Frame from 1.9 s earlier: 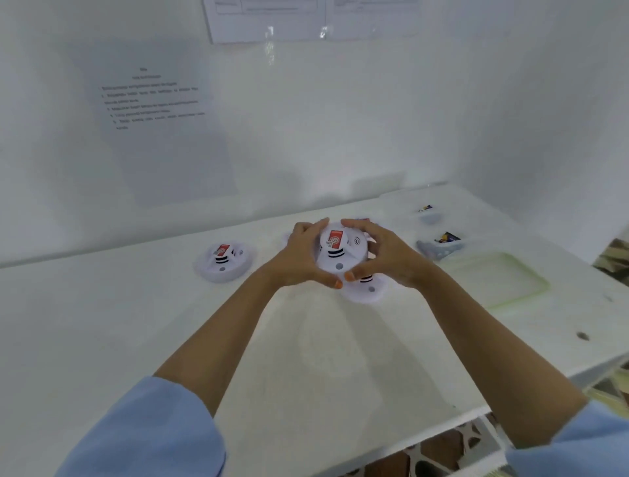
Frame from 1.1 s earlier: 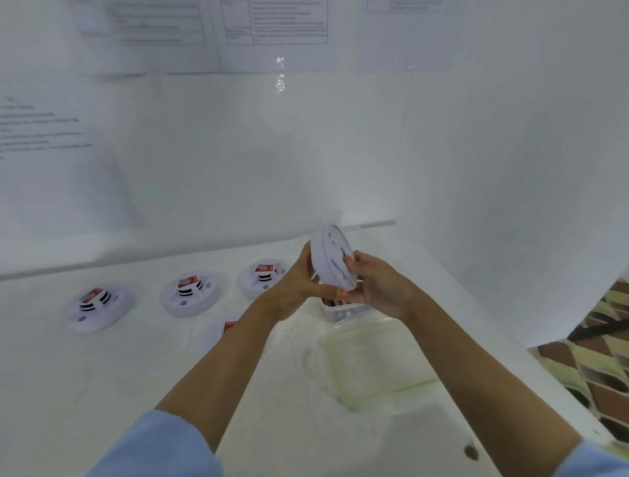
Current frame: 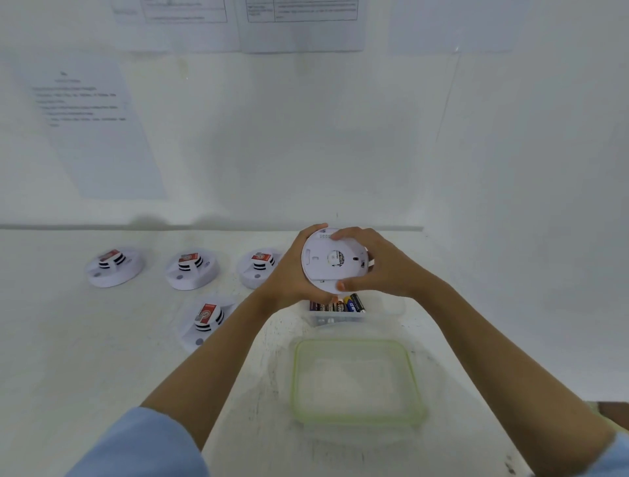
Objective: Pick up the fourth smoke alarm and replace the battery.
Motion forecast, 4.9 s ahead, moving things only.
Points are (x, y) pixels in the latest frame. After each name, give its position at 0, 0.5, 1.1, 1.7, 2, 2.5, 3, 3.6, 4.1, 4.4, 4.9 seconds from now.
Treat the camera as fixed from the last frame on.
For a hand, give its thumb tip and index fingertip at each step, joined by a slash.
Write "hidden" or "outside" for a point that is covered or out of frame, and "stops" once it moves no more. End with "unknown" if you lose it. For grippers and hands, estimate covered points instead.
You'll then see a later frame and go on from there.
round white smoke alarm: (334, 261) (331, 263) (333, 264) (322, 265) (300, 271) (294, 298) (302, 280) (313, 264) (326, 262) (319, 255) (327, 253)
white mounting plate: (335, 259) (332, 261) (334, 262) (325, 261) (329, 282) (347, 379) (348, 374) stops
black AA battery: hidden hidden hidden hidden hidden (305, 297) (316, 279) (326, 266) (338, 264) (371, 279) (380, 302)
black AA battery: hidden hidden hidden hidden hidden (313, 298) (325, 280) (338, 269) (346, 262) (336, 256) (346, 257)
left hand: (342, 298)/(327, 232) (337, 302)/(327, 235) (338, 305)/(328, 237) (328, 303)/(319, 238) (310, 316)/(300, 246) (298, 349)/(287, 267) (305, 335)/(297, 252) (315, 307)/(312, 241) (327, 303)/(321, 237) (322, 294)/(314, 230) (331, 292)/(322, 228)
right hand: (335, 285)/(332, 239) (331, 284)/(326, 239) (340, 290)/(326, 238) (329, 285)/(317, 241) (336, 305)/(324, 260) (356, 402)/(342, 354) (314, 293)/(308, 259) (330, 277)/(327, 265) (335, 283)/(333, 255) (368, 298)/(369, 271) (340, 241)/(342, 237)

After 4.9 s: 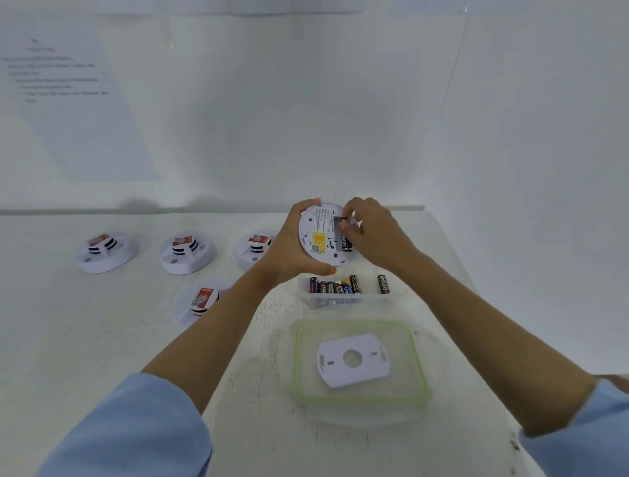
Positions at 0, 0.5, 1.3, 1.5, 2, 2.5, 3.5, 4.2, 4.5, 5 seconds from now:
round white smoke alarm: (327, 234) (331, 235) (305, 218) (305, 218) (307, 215) (309, 219) (318, 222) (330, 222) (311, 211) (313, 216)
black AA battery: (347, 237) (348, 235) (365, 287) stops
black AA battery: hidden hidden hidden hidden (343, 241) (344, 188) (331, 220) (342, 224) (320, 210) (321, 213)
left hand: (332, 274)/(322, 208) (339, 274)/(324, 209) (313, 254)/(295, 196) (314, 251)/(295, 195) (314, 248)/(298, 194) (318, 253)/(301, 198) (329, 261)/(313, 198) (334, 263)/(326, 199) (318, 250)/(305, 189) (314, 251)/(305, 195)
right hand: (341, 221)/(342, 216) (342, 225)/(355, 220) (354, 234)/(356, 219) (350, 241)/(343, 230) (345, 242)/(339, 238) (349, 190)/(353, 177) (340, 235)/(334, 222) (344, 236)/(335, 211) (362, 218)/(358, 207) (356, 238)/(351, 237)

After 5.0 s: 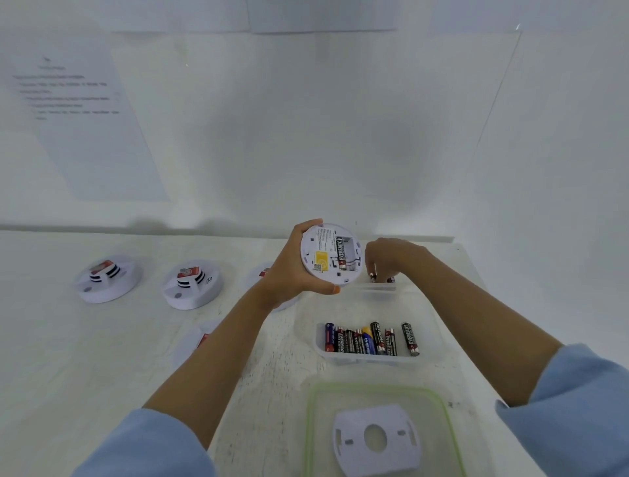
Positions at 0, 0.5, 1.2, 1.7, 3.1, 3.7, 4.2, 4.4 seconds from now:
round white smoke alarm: (332, 254) (338, 260) (344, 262) (335, 327) (343, 369) (354, 358) (342, 348) (338, 346)
white mounting plate: (375, 440) (375, 440) (375, 440) (375, 440) (351, 371) (357, 357) (346, 346) (344, 346)
black AA battery: (341, 252) (347, 258) (357, 260) (350, 328) hidden hidden hidden hidden
black and red AA battery: (374, 273) (375, 238) (367, 261) (361, 337) hidden hidden hidden hidden
left hand: (332, 294)/(324, 229) (342, 302)/(330, 234) (357, 311)/(338, 233) (333, 389)/(330, 289) (347, 459)/(344, 312) (355, 441)/(353, 305) (359, 432)/(336, 304) (361, 424)/(332, 296)
right hand: (378, 276)/(372, 272) (373, 242)/(380, 221) (366, 252)/(361, 233) (369, 344)/(358, 295) (355, 409)/(349, 327) (358, 393)/(345, 318) (346, 377)/(338, 315) (339, 371)/(335, 313)

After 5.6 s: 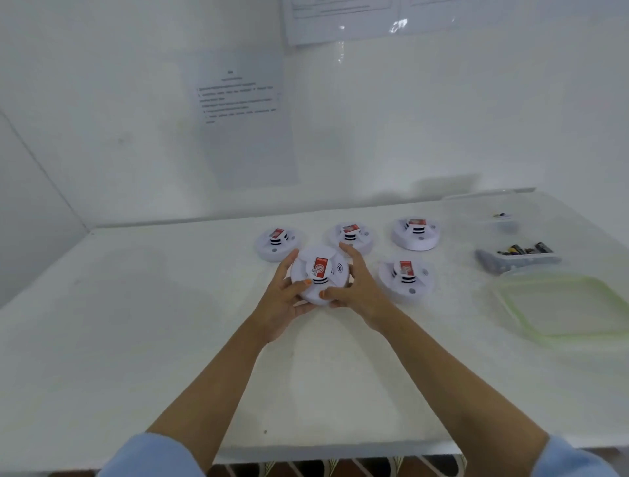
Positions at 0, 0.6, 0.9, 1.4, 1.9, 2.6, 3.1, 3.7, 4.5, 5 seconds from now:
round white smoke alarm: (319, 273) (310, 274) (310, 276) (310, 277) (307, 278) stops
left hand: (312, 278)/(303, 249) (301, 280)/(295, 252) (300, 280)/(296, 252) (299, 279)/(298, 256) (297, 281)/(300, 258) stops
right hand: (318, 292)/(333, 247) (311, 292)/(328, 255) (312, 293)/(329, 254) (311, 294)/(328, 255) (320, 290)/(318, 261) stops

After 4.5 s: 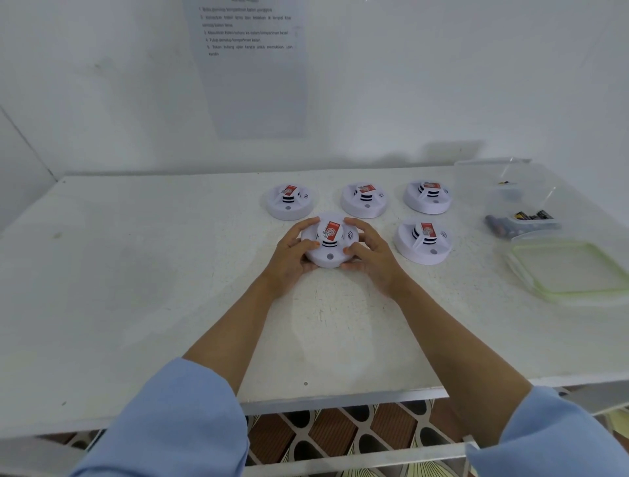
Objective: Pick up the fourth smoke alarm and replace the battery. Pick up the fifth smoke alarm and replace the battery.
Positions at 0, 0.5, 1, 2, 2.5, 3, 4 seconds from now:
round white smoke alarm: (290, 200) (290, 200) (290, 200) (290, 200) (290, 198) (323, 164) (512, 164)
left hand: (319, 242)/(322, 220) (319, 241)/(322, 220) (320, 241)/(321, 219) (284, 213)/(268, 185) (289, 216)/(287, 185) (322, 188)/(318, 144) (518, 198)/(508, 148)
right hand: (343, 248)/(342, 221) (344, 247)/(342, 221) (349, 249)/(346, 224) (306, 205)/(312, 175) (294, 220)/(301, 184) (328, 189)/(332, 145) (573, 144)/(531, 146)

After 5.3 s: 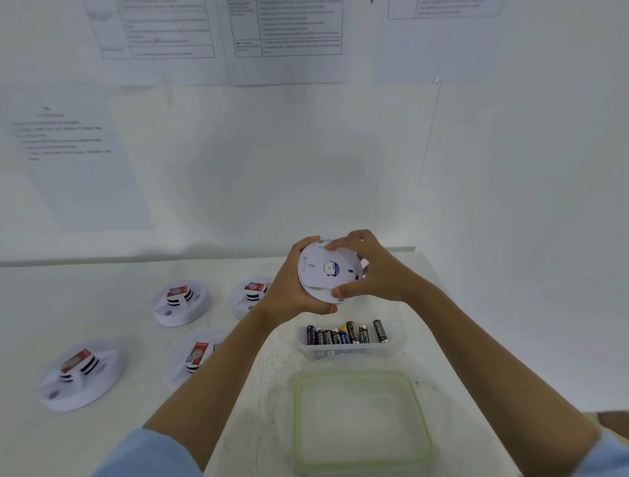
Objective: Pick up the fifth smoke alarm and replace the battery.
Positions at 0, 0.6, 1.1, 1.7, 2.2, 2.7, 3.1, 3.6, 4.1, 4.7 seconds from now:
round white smoke alarm: (329, 270) (321, 274) (316, 275) (294, 284) (298, 323) (312, 299) (307, 283) (314, 278) (316, 277) (318, 283)
white mounting plate: (330, 269) (323, 273) (317, 272) (344, 331) (358, 406) stops
left hand: (335, 309)/(323, 245) (327, 311)/(316, 250) (320, 311)/(310, 251) (302, 331)/(289, 260) (311, 378)/(290, 291) (318, 344)/(307, 270) (313, 323)/(306, 258) (319, 319)/(309, 256) (322, 313)/(311, 253) (324, 321)/(313, 258)
right hand: (330, 293)/(325, 247) (330, 296)/(318, 251) (321, 295)/(316, 254) (353, 358)/(339, 311) (354, 369)/(352, 338) (324, 309)/(317, 283) (320, 291)/(317, 268) (324, 291)/(321, 265) (333, 303)/(331, 278) (329, 293)/(325, 272)

